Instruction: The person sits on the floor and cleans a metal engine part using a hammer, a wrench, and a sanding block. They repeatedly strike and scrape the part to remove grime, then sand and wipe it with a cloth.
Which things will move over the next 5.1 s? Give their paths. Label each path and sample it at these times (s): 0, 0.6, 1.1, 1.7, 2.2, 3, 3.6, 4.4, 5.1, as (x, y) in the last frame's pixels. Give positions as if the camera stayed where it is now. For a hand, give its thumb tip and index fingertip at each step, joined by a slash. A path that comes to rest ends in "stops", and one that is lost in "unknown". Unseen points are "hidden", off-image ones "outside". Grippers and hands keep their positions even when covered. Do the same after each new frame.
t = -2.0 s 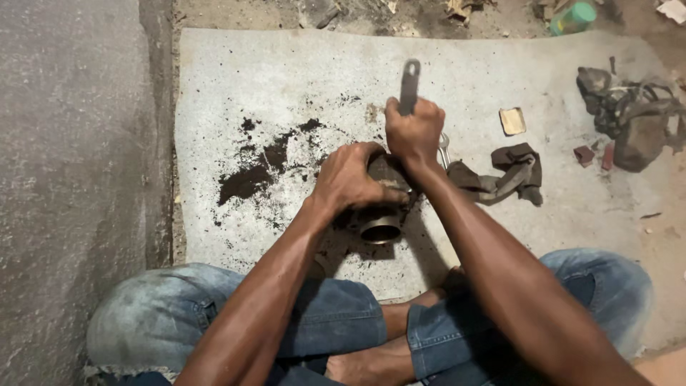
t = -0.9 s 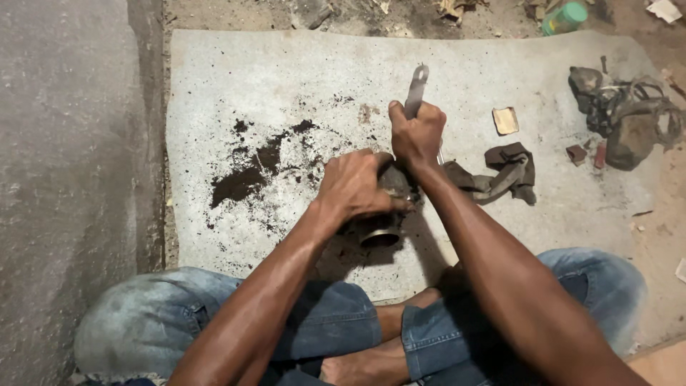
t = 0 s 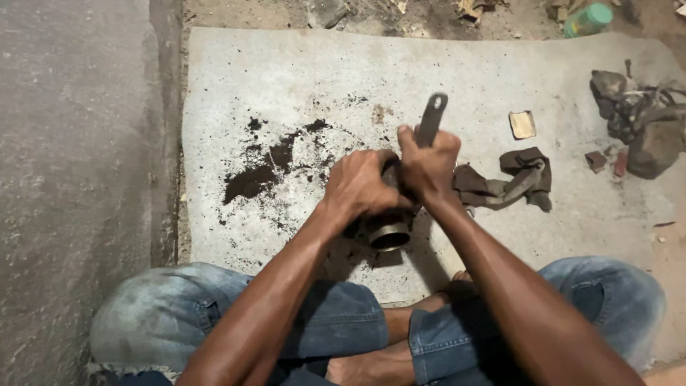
finned metal engine cylinder: (386, 204) (393, 204) (389, 206) (387, 208) (391, 206) (408, 160) (415, 168) (406, 162) (408, 166)
flat metal scraper blade with hole: (426, 133) (426, 117) (422, 129) (435, 143) (438, 117) (461, 116) (451, 148) (433, 155) (452, 121)
left hand: (411, 204)/(389, 172) (420, 206)/(386, 179) (413, 204)/(388, 186) (404, 201)/(384, 180) (418, 206)/(382, 181) (426, 195)/(384, 141) (417, 226)/(408, 132) (412, 193)/(399, 121) (421, 204)/(396, 124)
right hand: (406, 124)/(413, 152) (408, 119)/(415, 138) (406, 123)/(408, 150) (410, 135)/(415, 158) (412, 110)/(420, 134) (435, 143)/(435, 147) (422, 164)/(423, 169) (410, 158)/(406, 156) (419, 144)/(417, 151)

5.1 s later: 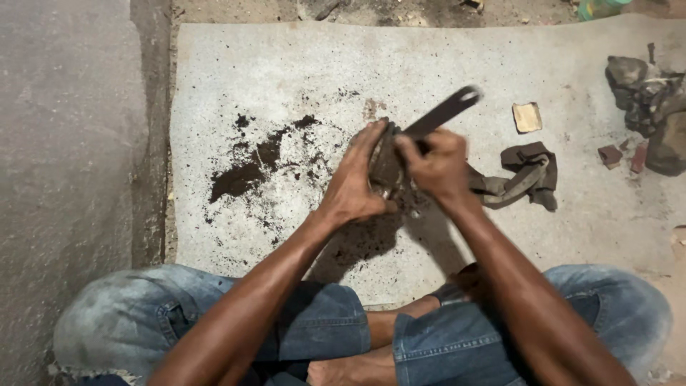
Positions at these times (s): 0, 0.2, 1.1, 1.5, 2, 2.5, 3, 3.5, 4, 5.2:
flat metal scraper blade with hole: (435, 118) (514, 93) (420, 158) (470, 112) (439, 128) (452, 138) (513, 99) (402, 175) (487, 114) (502, 112)
left hand: (404, 206)/(376, 122) (400, 208)/(378, 120) (396, 214)/(379, 126) (400, 215)/(383, 123) (400, 211)/(388, 123) (395, 217)/(385, 128) (394, 215)/(385, 128) (397, 203)/(382, 123) (397, 214)/(379, 128) (395, 213)/(383, 127)
right hand: (400, 143)/(400, 150) (443, 112)/(445, 126) (387, 168)/(391, 174) (423, 132)/(427, 151) (399, 158)/(412, 161) (408, 152)/(413, 161) (439, 117)/(440, 126) (386, 174)/(389, 182) (432, 134)/(431, 145) (433, 132)/(438, 149)

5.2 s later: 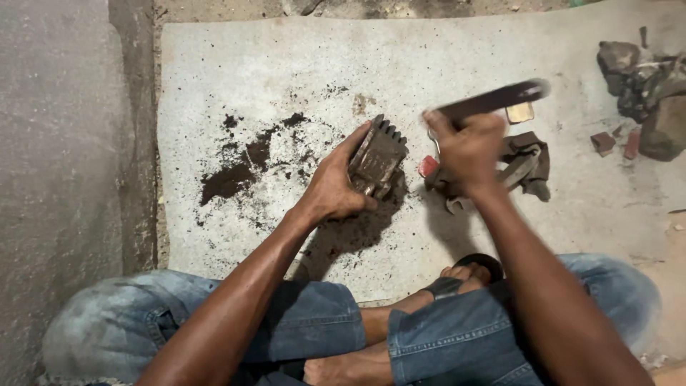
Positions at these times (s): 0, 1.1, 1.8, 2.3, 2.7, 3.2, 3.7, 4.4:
flat metal scraper blade with hole: (485, 103) (431, 132) (438, 130) (484, 108) (426, 124) (415, 132) (485, 92) (401, 124)
right hand: (417, 126)/(423, 143) (392, 159)/(417, 177) (397, 145)/(399, 157) (417, 148)/(411, 166) (404, 148)/(401, 163) (394, 147)/(406, 170) (422, 126)/(412, 146) (397, 149)/(397, 170)

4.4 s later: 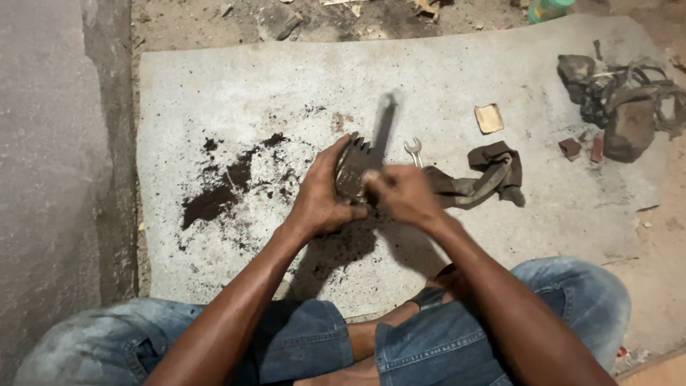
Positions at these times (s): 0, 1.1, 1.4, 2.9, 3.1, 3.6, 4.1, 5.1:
flat metal scraper blade with hole: (379, 139) (439, 130) (423, 152) (408, 147) (428, 138) (414, 151) (424, 152) (404, 198)
right hand: (377, 164)/(379, 184) (395, 157)/(400, 170) (386, 172)/(413, 195) (377, 174)/(395, 193) (390, 165)/(392, 175) (381, 173)/(393, 194) (394, 172)/(400, 192) (390, 186)/(376, 178)

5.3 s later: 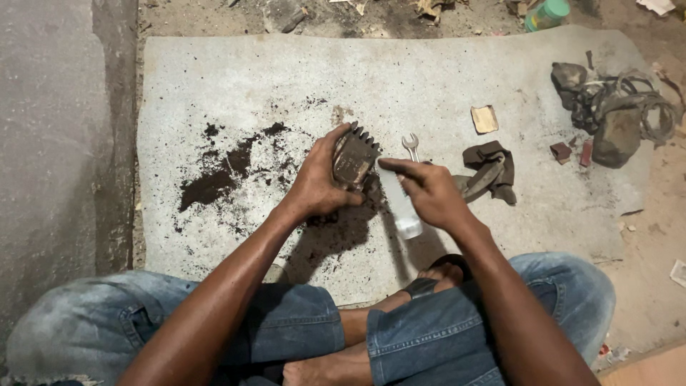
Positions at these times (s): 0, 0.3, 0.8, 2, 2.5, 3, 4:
finned metal engine cylinder: (354, 164) (353, 162) (353, 164) (356, 163) (355, 163) (357, 163) (344, 152)
flat metal scraper blade with hole: (399, 200) (395, 206) (397, 195) (400, 202) (402, 196) (404, 187) (387, 195)
left hand: (361, 205)/(347, 126) (360, 203)/(346, 125) (359, 204)/(345, 128) (361, 203)/(347, 127) (363, 204)/(346, 125) (365, 203)/(349, 126) (358, 186)/(333, 116)
right hand: (398, 180)/(383, 166) (388, 181)/(385, 166) (378, 186)/(385, 177) (376, 184)/(374, 185) (380, 179)/(383, 181) (380, 176)/(380, 189) (365, 175)/(367, 183)

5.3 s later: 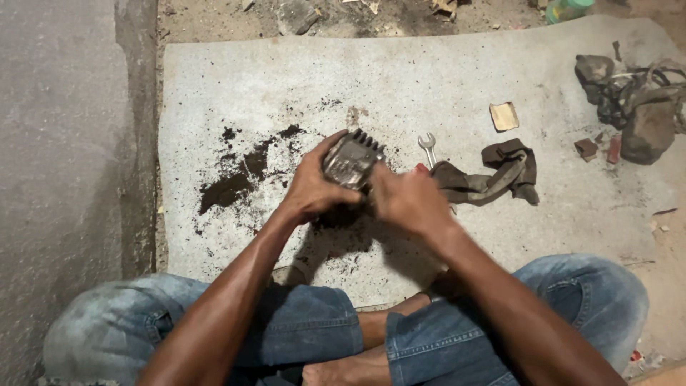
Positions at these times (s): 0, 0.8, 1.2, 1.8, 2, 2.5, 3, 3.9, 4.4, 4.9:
finned metal engine cylinder: (352, 166) (356, 172) (360, 178) (352, 178) stops
flat metal scraper blade with hole: (405, 193) (412, 192) (429, 185) (426, 192) (424, 195) (427, 188) (420, 200) (445, 184) (408, 190) (410, 171)
left hand: (364, 202)/(345, 132) (368, 205)/(349, 137) (364, 213)/(356, 142) (353, 218)/(346, 148) (351, 218)/(348, 149) (351, 219)/(347, 146) (353, 222)/(355, 150) (351, 220)/(346, 148) stops
right hand: (377, 180)/(381, 179) (379, 180)/(385, 182) (406, 180)/(401, 162) (387, 196)/(385, 182) (388, 194)/(380, 178) (398, 181)/(397, 171) (392, 183)/(388, 170) (408, 168)/(410, 158) (381, 173)/(379, 162) (382, 168)/(379, 163)

